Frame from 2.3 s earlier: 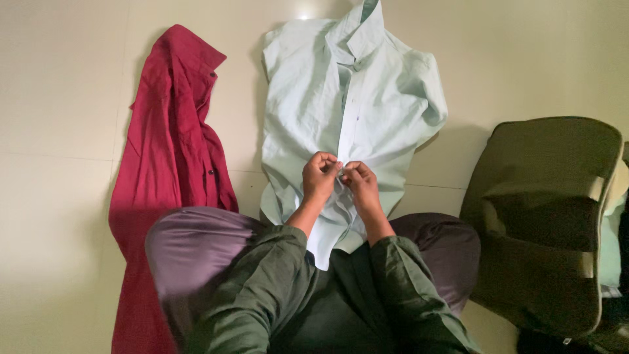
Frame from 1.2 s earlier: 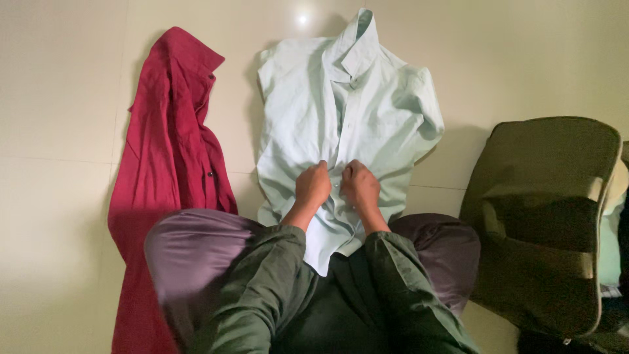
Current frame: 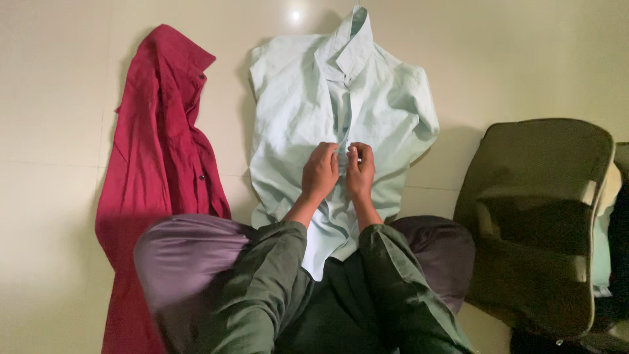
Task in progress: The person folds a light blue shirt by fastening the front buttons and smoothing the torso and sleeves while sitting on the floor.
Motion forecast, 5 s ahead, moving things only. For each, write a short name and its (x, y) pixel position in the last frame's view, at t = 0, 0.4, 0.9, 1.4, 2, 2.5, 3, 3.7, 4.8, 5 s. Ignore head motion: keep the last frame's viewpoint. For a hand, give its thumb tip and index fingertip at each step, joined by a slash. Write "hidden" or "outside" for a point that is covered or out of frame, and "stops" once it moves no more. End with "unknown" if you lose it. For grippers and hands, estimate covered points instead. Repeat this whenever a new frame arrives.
light blue shirt: (336, 141) (335, 146) (333, 154) (333, 171) (330, 167) stops
left hand: (334, 154)/(335, 144) (325, 135)/(324, 130) (324, 155)/(321, 151) (324, 177)/(318, 175) (329, 183)/(328, 179) (327, 178)/(325, 177) (323, 176)/(321, 174) (326, 179)/(325, 175) stops
right hand: (352, 149)/(353, 147) (340, 131)/(348, 130) (346, 150)/(344, 154) (353, 181)/(356, 180) (337, 185)/(335, 181) (335, 180)/(332, 180) stops

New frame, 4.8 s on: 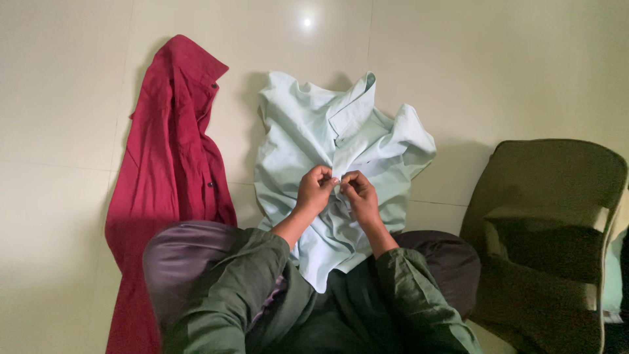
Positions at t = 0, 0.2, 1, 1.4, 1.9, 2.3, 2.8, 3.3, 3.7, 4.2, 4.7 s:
light blue shirt: (338, 170) (337, 169) (339, 170) (337, 178) (338, 179) (337, 182) (336, 179) (338, 182) (341, 182) (338, 185) (338, 188)
left hand: (337, 180)/(332, 178) (338, 180)/(334, 177) (338, 189)/(342, 172) (320, 189)/(322, 185) (327, 177)/(319, 157) (323, 157)/(312, 149) (333, 119)/(322, 130) (351, 153)/(337, 152) (344, 165)/(339, 156) (318, 183)/(313, 173) (325, 175)/(322, 168)
right hand: (342, 185)/(344, 183) (345, 184)/(344, 183) (340, 184)/(347, 175) (351, 187)/(352, 177) (360, 184)/(356, 166) (352, 182)/(354, 175) (366, 171)/(370, 167) (367, 171)/(367, 167) (370, 175)/(373, 171) (368, 194)/(370, 188) (371, 190)/(372, 190)

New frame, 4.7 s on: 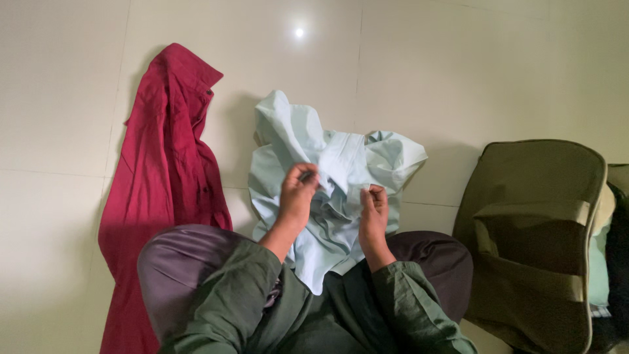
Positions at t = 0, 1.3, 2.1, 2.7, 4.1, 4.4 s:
light blue shirt: (332, 189) (327, 176) stops
left hand: (318, 176)/(316, 169) (335, 187)/(335, 181) (333, 188)/(333, 181) (330, 185)/(329, 184) (330, 181)/(329, 181) (330, 179)/(330, 179)
right hand: (365, 191)/(365, 191) (344, 190)/(340, 189) (343, 190)/(340, 187) (343, 190)/(336, 186) (334, 189)/(338, 188) (336, 184)/(336, 185)

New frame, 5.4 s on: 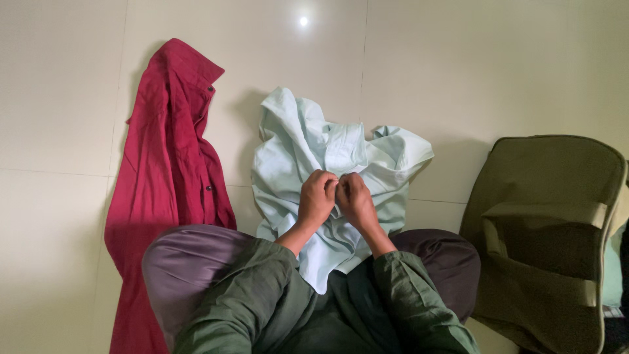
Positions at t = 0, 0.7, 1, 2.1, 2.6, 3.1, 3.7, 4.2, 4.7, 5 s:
left hand: (335, 180)/(333, 178) (334, 179)/(333, 175) (333, 179)/(328, 178) (334, 180)/(329, 179) (335, 182)/(331, 181) (335, 180)/(330, 178) (318, 173)/(308, 152) (319, 171)/(309, 151) (320, 176)/(309, 156) (320, 189)/(306, 166)
right hand: (337, 186)/(343, 183) (337, 185)/(340, 181) (338, 186)/(343, 182) (344, 181)/(341, 186) (343, 183)/(339, 187) (344, 180)/(338, 187) (329, 180)/(345, 162) (329, 177)/(346, 157) (331, 181)/(347, 160) (362, 173)/(352, 166)

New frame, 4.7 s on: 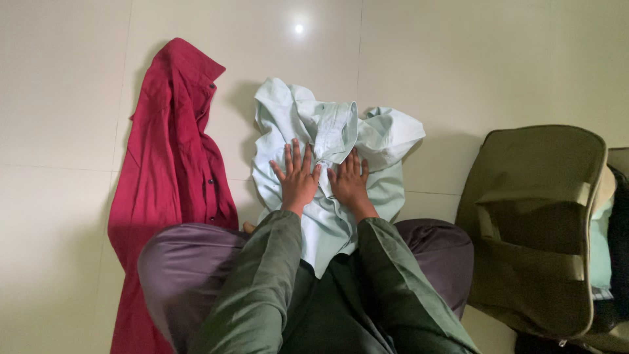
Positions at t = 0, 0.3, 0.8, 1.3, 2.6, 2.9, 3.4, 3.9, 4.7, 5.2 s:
light blue shirt: (329, 169) (330, 174) (333, 181) (339, 186) (339, 208) (342, 208) (340, 203) (339, 199) (342, 204) (339, 198)
left hand: (319, 166)/(307, 146) (319, 178)/(305, 156) (323, 183)/(305, 161) (344, 218)/(338, 189) (326, 240)/(335, 226) (325, 239)/(336, 222) (318, 262)/(345, 219) (317, 234)/(319, 229) (323, 237)/(326, 215) (326, 228)/(328, 223)
right hand: (329, 171)/(344, 151) (359, 162)/(350, 157) (345, 180)/(340, 168) (353, 218)/(348, 214) (371, 239)/(362, 248) (388, 223)/(378, 219) (368, 243)/(374, 221) (383, 233)/(385, 222) (361, 248)/(364, 234) (383, 203)/(388, 197)

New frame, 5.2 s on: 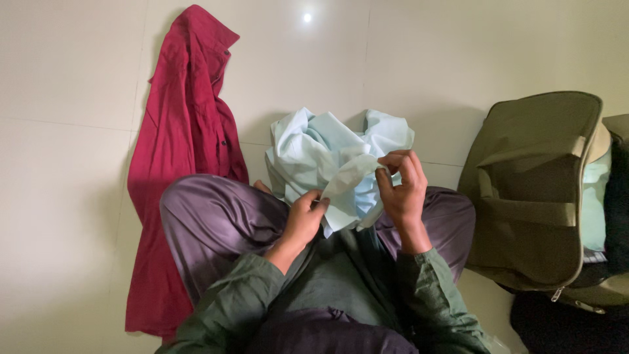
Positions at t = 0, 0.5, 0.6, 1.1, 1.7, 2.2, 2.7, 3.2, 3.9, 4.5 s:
left hand: (327, 200)/(329, 196) (314, 195)/(322, 183) (319, 194)/(329, 185) (330, 199)/(330, 161) (338, 192)/(332, 158) (322, 173)/(315, 170) (317, 172)/(308, 175) (310, 164)/(301, 166) (320, 168)/(311, 172) (320, 168)/(311, 164)
right hand: (380, 168)/(385, 161) (392, 175)/(395, 167) (392, 173)/(395, 165) (378, 173)/(385, 159) (375, 164)/(381, 159) (367, 149)/(380, 150) (372, 168)/(381, 164) (364, 168)/(378, 159) (363, 166)/(373, 167) (376, 161)/(386, 151)

